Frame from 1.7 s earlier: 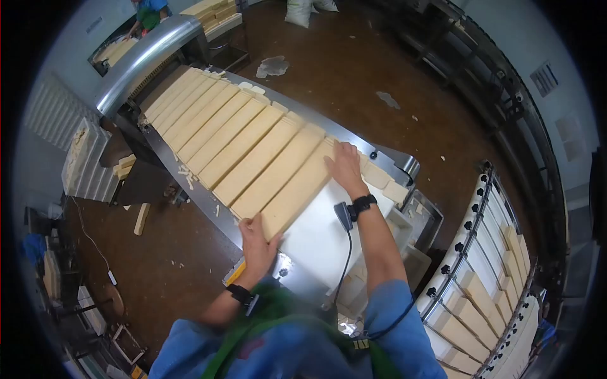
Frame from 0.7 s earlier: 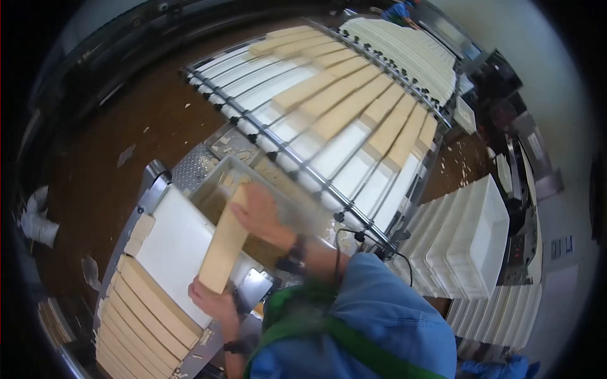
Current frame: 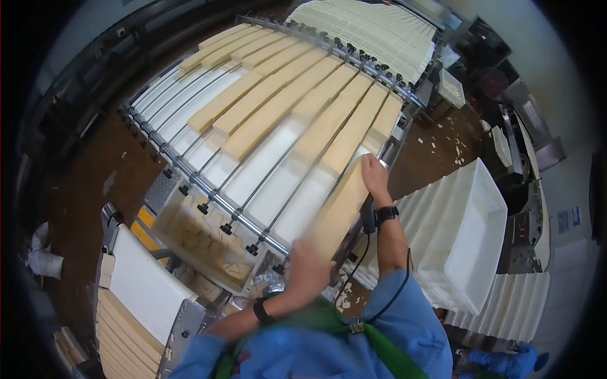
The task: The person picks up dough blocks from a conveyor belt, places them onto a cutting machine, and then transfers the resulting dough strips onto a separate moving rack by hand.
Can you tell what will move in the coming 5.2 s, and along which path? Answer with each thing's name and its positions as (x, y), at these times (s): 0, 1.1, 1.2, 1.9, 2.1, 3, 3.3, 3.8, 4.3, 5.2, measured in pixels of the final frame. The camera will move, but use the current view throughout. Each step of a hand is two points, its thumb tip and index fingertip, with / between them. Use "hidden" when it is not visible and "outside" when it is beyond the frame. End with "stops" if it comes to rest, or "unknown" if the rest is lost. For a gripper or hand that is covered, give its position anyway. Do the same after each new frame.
long beige dough strip: (340, 210) (367, 148) (368, 147) hidden hidden (368, 152) stops
long beige dough strip: (131, 325) (131, 325) (131, 325) (127, 329) (129, 326) (143, 300) (190, 224) (263, 151) (266, 143) (267, 140)
small dough offcut: hidden (309, 221) (264, 228) hidden hidden hidden hidden hidden hidden hidden
left hand: (328, 263)/(313, 230) (301, 223)/(298, 197) (259, 238)/(251, 214) (149, 351)/(141, 362) (148, 350)/(140, 360) (153, 331)/(133, 327) (173, 270)/(149, 250) (249, 182)/(230, 159) (194, 214)/(176, 198) (145, 355)/(136, 364)
right hand: (367, 156)/(366, 158) (334, 208)/(339, 174) (335, 204)/(341, 171) (104, 313)/(94, 306) (103, 311)/(96, 302) (131, 273)/(133, 257) (213, 167)/(221, 163) (267, 136)/(280, 126) (240, 185)/(242, 157) (102, 318)/(97, 309)

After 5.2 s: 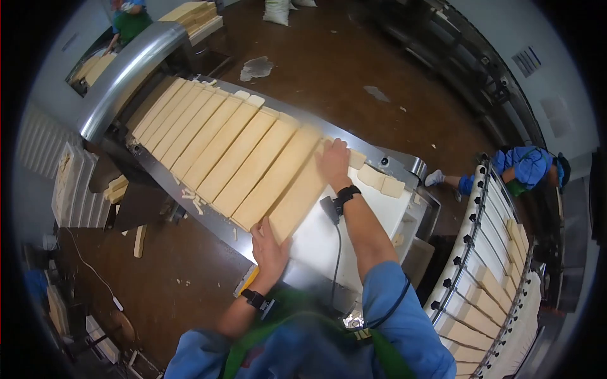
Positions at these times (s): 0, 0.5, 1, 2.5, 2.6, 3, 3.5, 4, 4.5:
long beige dough strip: (300, 196) (333, 229) (414, 316) hidden hidden hidden hidden hidden hidden
long beige dough strip: (275, 177) (275, 177) (275, 177) (275, 177) (275, 177) (298, 194) (344, 224) (383, 281) (430, 378)
left hand: (289, 239)/(266, 217) (303, 253)/(305, 221) (394, 323)/(416, 305) (340, 272)/(336, 256) (311, 262)/(297, 247) (284, 242)/(262, 222) (306, 251)/(295, 222) (339, 279)/(347, 252) outside/(422, 369)
right hand: (317, 155)/(328, 146) (382, 226)/(397, 228) (457, 335)/(459, 336) (428, 340)/(441, 332) (422, 328)/(435, 319) (322, 158)/(331, 141) (384, 200)/(394, 203) (415, 282)/(426, 286) (451, 376)/(448, 371)

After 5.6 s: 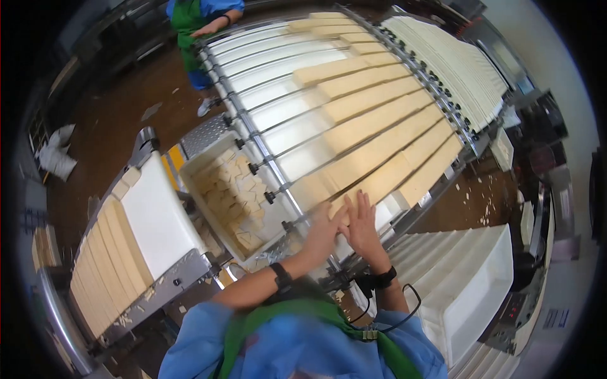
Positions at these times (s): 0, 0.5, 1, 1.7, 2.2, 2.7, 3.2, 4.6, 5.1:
long beige dough strip: (372, 189) (328, 199) hidden hidden hidden hidden hidden hidden hidden
long beige dough strip: (128, 244) (128, 244) (140, 241) (161, 225) (294, 226) (359, 238) (372, 229) (387, 208) hidden
left hand: (332, 231)/(341, 205) (189, 245)/(174, 230) (139, 276)/(123, 280) (152, 262)/(132, 252) (236, 258)/(223, 227) (333, 276)/(329, 245) (320, 263)/(333, 237) (227, 249)/(223, 234) (145, 297)/(134, 300)
right hand: (339, 225)/(349, 197) (249, 214)/(247, 181) (105, 216)/(100, 204) (147, 188)/(157, 177) (352, 200)/(367, 196) (396, 202)/(404, 197) (336, 269)/(354, 242) (325, 261)/(324, 236) (149, 252)/(132, 234)

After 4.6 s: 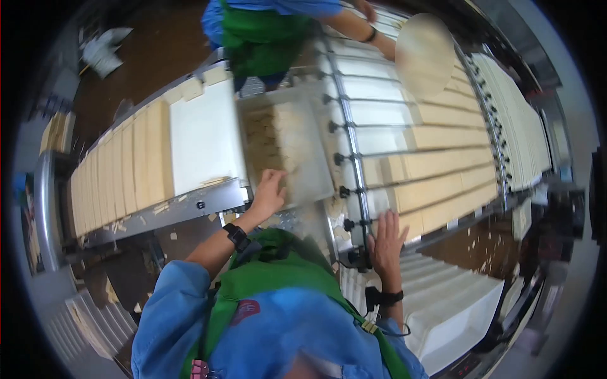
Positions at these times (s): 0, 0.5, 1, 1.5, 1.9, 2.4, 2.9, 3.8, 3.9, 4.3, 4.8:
long beige dough strip: (141, 159) (141, 159) (141, 159) (139, 162) (146, 161) (152, 149) (185, 133) (370, 76) (374, 73) (389, 69) (377, 64)
left hand: (282, 190)/(284, 174) (165, 207)/(149, 207) (146, 209)/(136, 208) (143, 199)/(130, 200) (144, 196)/(129, 195) (152, 184)/(133, 181) (175, 172)/(156, 156) (342, 88)/(338, 55) (348, 85)/(343, 52) (341, 82)/(337, 55) (245, 114)/(247, 93)
right hand: (370, 237)/(381, 214) (213, 159)/(202, 133) (124, 178)/(122, 173) (126, 153)/(127, 146) (138, 121)/(144, 111) (154, 112)/(161, 98) (204, 105)/(219, 92) (394, 76)/(408, 85) (400, 73)/(415, 80) (339, 82)/(354, 68) (308, 68)/(317, 49)

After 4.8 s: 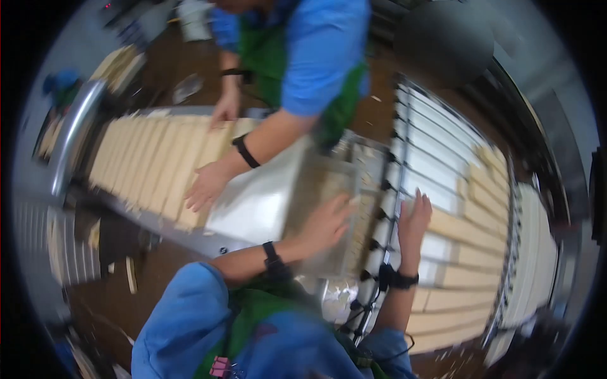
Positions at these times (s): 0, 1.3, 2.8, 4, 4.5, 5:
long beige dough strip: hidden (168, 173) (435, 188) hidden hidden hidden
long beige dough strip: hidden hidden hidden (132, 164) (152, 173) (156, 167)
left hand: (342, 223)/(353, 207) (181, 209)/(161, 198) (409, 188)/(421, 160) (181, 221)/(178, 214) (158, 204)/(146, 197) (165, 202)/(148, 192)
right hand: (404, 203)/(419, 189) (193, 133)/(201, 126) (444, 193)/(454, 196) (178, 188)/(170, 166) (181, 134)/(184, 128) (187, 131)/(192, 127)

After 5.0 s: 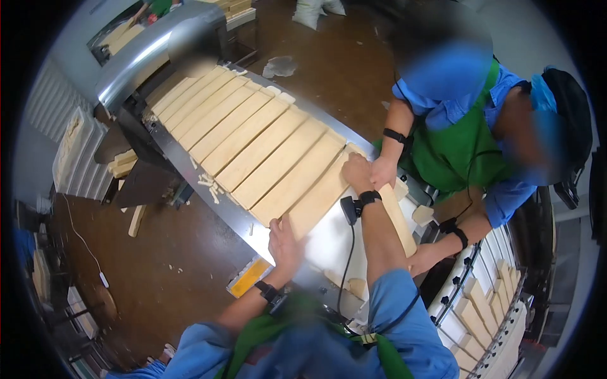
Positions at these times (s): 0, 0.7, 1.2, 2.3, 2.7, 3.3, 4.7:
long beige dough strip: (318, 198) (410, 268) (467, 332) hidden hidden hidden hidden
long beige dough strip: (297, 180) (297, 180) (297, 180) (297, 180) (313, 196) (352, 235) (447, 347)
left hand: (307, 238)/(287, 215) (353, 265)/(361, 240) (447, 333)/(466, 316) (335, 252)/(324, 235) (306, 240)/(286, 219) (327, 253)/(331, 228) (441, 343)/(456, 331)
right hand: (347, 162)/(350, 159) (420, 255)/(429, 254) (469, 329)/(469, 332) (409, 245)/(418, 231) (340, 161)/(349, 152) (399, 236)/(407, 241) (433, 342)/(450, 338)

